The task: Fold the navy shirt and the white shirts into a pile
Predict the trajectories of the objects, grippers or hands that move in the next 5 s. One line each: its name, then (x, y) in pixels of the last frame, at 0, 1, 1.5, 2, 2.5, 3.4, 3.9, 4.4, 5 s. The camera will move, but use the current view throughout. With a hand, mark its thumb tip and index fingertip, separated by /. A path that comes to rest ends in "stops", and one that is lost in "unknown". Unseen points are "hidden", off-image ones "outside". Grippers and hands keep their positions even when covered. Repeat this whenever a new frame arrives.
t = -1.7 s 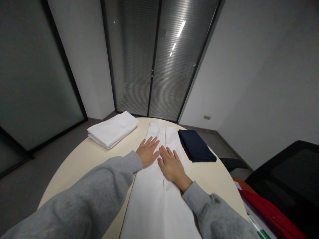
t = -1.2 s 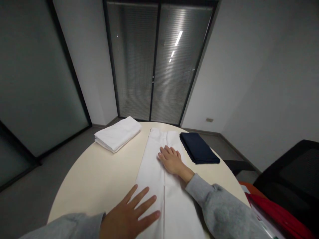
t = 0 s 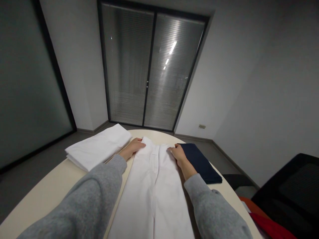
white shirt: (155, 186) (153, 216) (150, 238) outside outside outside outside outside outside
left hand: (147, 146)/(145, 142) (140, 157)/(143, 150) (126, 198)/(137, 193) (127, 199)/(136, 195) (126, 198)/(135, 190) (156, 193)/(160, 177) outside outside outside
right hand: (169, 143)/(170, 144) (181, 170)/(179, 164) (181, 206)/(170, 198) (180, 209)/(169, 201) (179, 209)/(167, 200) (181, 224)/(166, 208) unknown

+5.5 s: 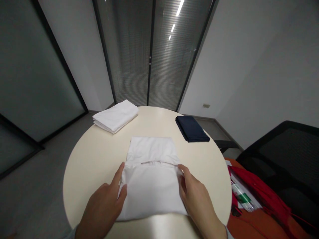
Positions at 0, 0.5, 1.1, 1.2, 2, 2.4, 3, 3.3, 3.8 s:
left hand: (122, 184)/(121, 166) (131, 169)/(129, 156) (134, 144)/(130, 141) (138, 143)/(133, 139) (134, 140)/(136, 138) (133, 178)/(135, 162) (140, 179)/(145, 168) (138, 170)/(143, 167) (140, 181)/(147, 172)
right hand: (183, 178)/(178, 168) (179, 177)/(176, 165) (179, 150)/(181, 148) (175, 145)/(176, 145) (172, 141)/(170, 136) (174, 155)/(175, 150) (180, 172)/(180, 163) (179, 176)/(176, 166) (180, 188)/(175, 171)

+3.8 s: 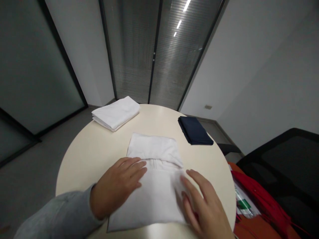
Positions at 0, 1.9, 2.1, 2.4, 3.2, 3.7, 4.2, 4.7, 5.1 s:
white shirt: (153, 181) (150, 200) (151, 203) (147, 187) (148, 180) (150, 181) (145, 185) (143, 180) (140, 179)
left hand: (140, 186)/(148, 175) (109, 232)/(118, 231) (113, 215)/(116, 213) (119, 187)/(119, 183) (115, 188)/(111, 183) (121, 194)/(120, 201) (119, 193)/(105, 205) (109, 184)/(105, 191) (138, 160)/(137, 151)
right hand: (183, 195)/(178, 177) outside/(186, 235) (195, 216)/(184, 211) (176, 170)/(172, 171) (177, 167)/(175, 171) (178, 166)/(178, 164) (174, 167)/(175, 157) (172, 170)/(174, 157) (171, 169)/(172, 157)

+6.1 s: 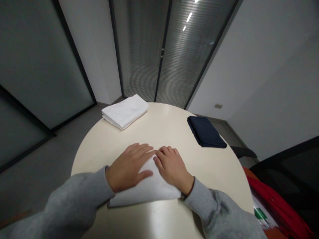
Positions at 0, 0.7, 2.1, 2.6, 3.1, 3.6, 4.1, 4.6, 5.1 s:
white shirt: (150, 179) (154, 178) (159, 176) (157, 163) (161, 163) (240, 112) (212, 127) stops
left hand: (151, 171)/(154, 155) (151, 195)/(156, 163) (142, 136)/(143, 132) (154, 151)/(154, 142) (151, 147)/(152, 145) (152, 149)/(154, 150) (155, 169)/(157, 156) (152, 171)/(159, 159) (132, 123)/(129, 111)
right hand: (156, 157)/(154, 154) (157, 160)/(153, 147) (166, 152)/(165, 152) (163, 155)/(158, 151) (168, 151)/(163, 147) (243, 109)/(245, 106) (196, 129)/(198, 127) (189, 137)/(196, 126) (157, 162)/(153, 150)

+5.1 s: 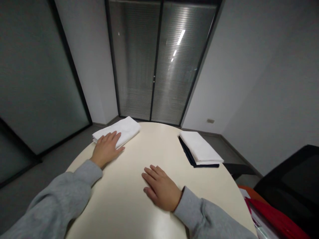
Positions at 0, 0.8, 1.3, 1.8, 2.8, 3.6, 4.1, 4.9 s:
white collared shirt: (119, 131) (124, 131) (152, 177) (157, 172) (152, 165) (148, 166) stops
left hand: (121, 146)/(119, 134) (114, 126)/(114, 123) (140, 147)/(137, 148) (136, 179)/(145, 174) (153, 184)/(157, 164) (156, 141)/(154, 141) (165, 158)/(163, 155) (144, 128)/(139, 128)
right hand: (145, 190)/(141, 175) (158, 171)/(162, 150) (171, 164)/(172, 157) (177, 155)/(171, 160) (173, 166)/(172, 166) (173, 172)/(170, 158) (175, 177)/(169, 163) (161, 177)/(161, 163)

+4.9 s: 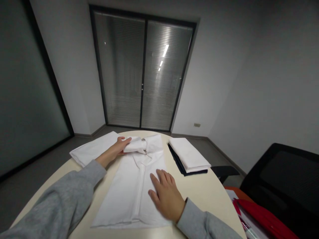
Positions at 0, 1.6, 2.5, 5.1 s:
white collared shirt: (137, 181) (141, 188) (130, 192) (144, 188)
left hand: (131, 138)/(126, 139) (144, 159)/(142, 156) (106, 150)/(105, 145) (155, 218)/(158, 189)
right hand: (151, 192)/(150, 176) (137, 225)/(143, 225) (153, 208)/(153, 211) unknown

